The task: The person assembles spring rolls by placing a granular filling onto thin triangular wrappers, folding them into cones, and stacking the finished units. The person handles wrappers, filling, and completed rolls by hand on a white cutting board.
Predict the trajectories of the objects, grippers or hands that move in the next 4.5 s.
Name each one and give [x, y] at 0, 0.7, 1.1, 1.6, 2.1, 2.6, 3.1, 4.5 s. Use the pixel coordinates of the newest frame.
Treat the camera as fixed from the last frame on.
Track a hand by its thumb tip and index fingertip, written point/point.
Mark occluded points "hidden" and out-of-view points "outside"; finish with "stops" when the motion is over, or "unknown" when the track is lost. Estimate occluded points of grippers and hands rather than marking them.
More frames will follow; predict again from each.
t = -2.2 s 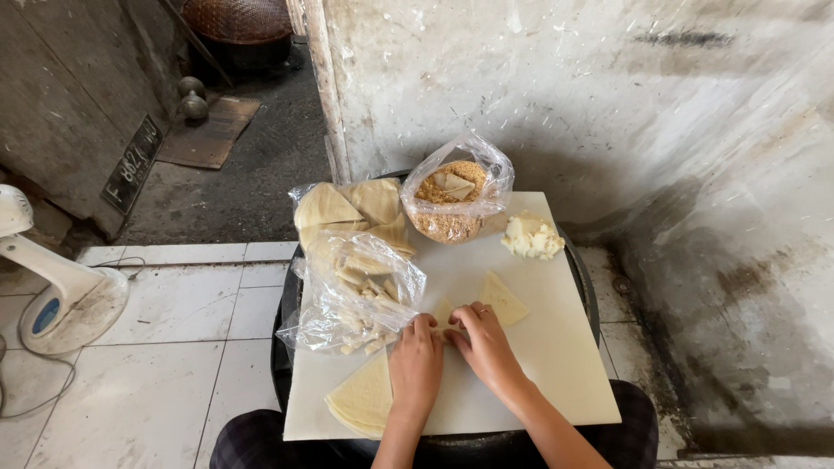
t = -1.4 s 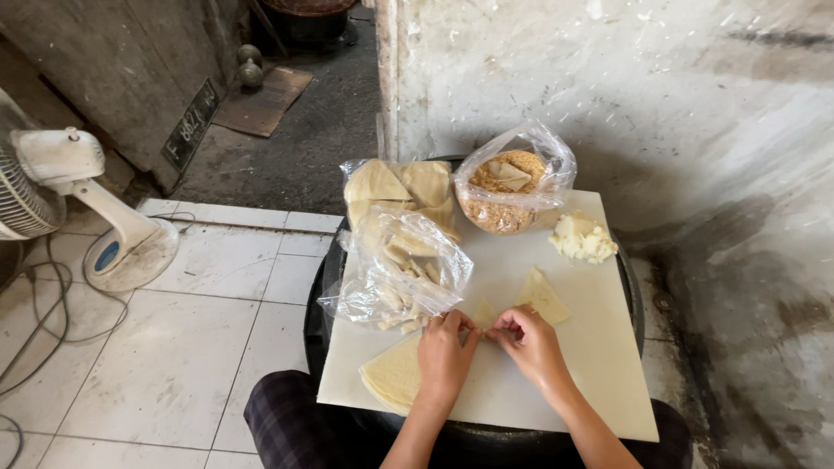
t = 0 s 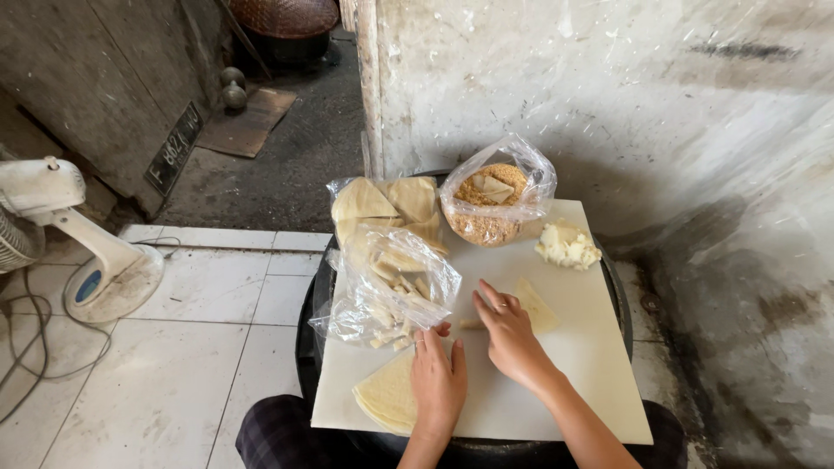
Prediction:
thin triangular spring roll wrapper: [534, 307] [534, 307] [534, 307] [534, 307] [534, 307] [505, 324] [497, 318] [507, 325]
left hand: [457, 341]/[443, 328] [476, 346]/[468, 333] [510, 328]/[494, 318] [509, 317]/[500, 315] [493, 321]/[490, 308] [483, 335]/[475, 323] [479, 335]/[473, 324] [485, 353]/[477, 324]
right hand: [499, 334]/[477, 294] [496, 275]/[495, 265] [541, 235]/[541, 227] [457, 182]/[460, 181] [464, 196]/[467, 198] [488, 186]/[487, 185] [511, 351]/[497, 333] [523, 340]/[535, 334]

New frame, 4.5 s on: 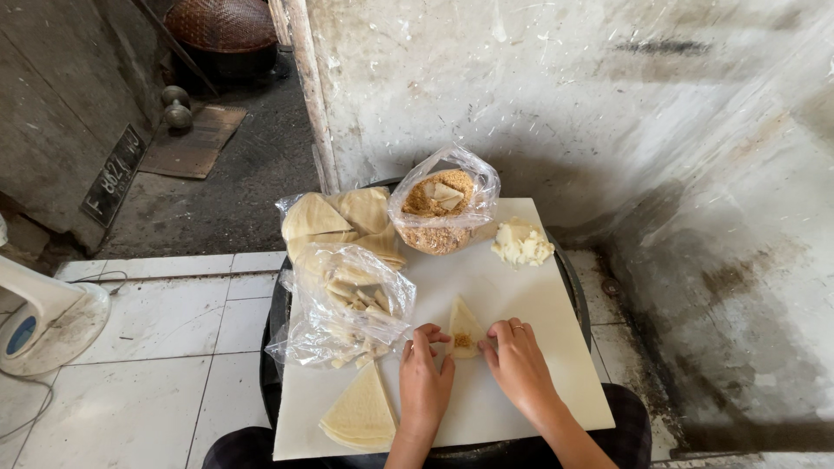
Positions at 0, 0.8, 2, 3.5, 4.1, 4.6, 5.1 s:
thin triangular spring roll wrapper: [464, 331] [463, 322] [459, 321] [448, 322] [454, 315] hidden hidden
stack of triangular wrappers: [360, 410] [360, 410] [360, 410] [360, 410] [361, 414] [384, 414] [460, 362]
left hand: [447, 361]/[436, 333] [452, 330]/[449, 330] [454, 332]/[449, 332] [436, 357]/[426, 352] [348, 416]/[328, 405] [379, 416]/[361, 391] [460, 376]/[441, 342]
right hand: [483, 343]/[494, 337] [476, 341]/[479, 329] [475, 340]/[470, 332] [463, 328]/[460, 321] [462, 312]/[460, 305] [418, 305]/[412, 300] [478, 383]/[477, 359]

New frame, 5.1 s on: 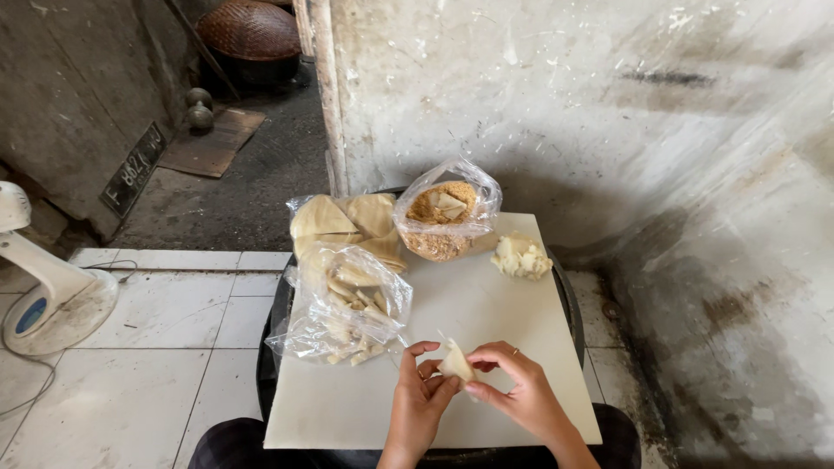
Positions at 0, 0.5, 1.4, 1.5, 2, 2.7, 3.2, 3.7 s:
stack of triangular wrappers: [455, 365] [451, 383] [438, 372] [437, 371] [442, 381] [434, 382] stops
thin triangular spring roll wrapper: hidden [486, 284] [478, 309] stops
thin triangular spring roll wrapper: hidden hidden hidden hidden hidden [458, 359] [479, 309] [469, 313]
left hand: [454, 379]/[438, 345] [435, 387]/[426, 369] [430, 392]/[417, 360] [430, 387]/[417, 359] [432, 393]/[417, 350] [426, 395]/[410, 355] stops
right hand: [471, 387]/[472, 364] [491, 306]/[478, 291] [446, 402]/[442, 376] [446, 401]/[442, 376] [458, 373]/[453, 366] [460, 348]/[456, 325] [495, 300]/[500, 274] [488, 328]/[471, 306]

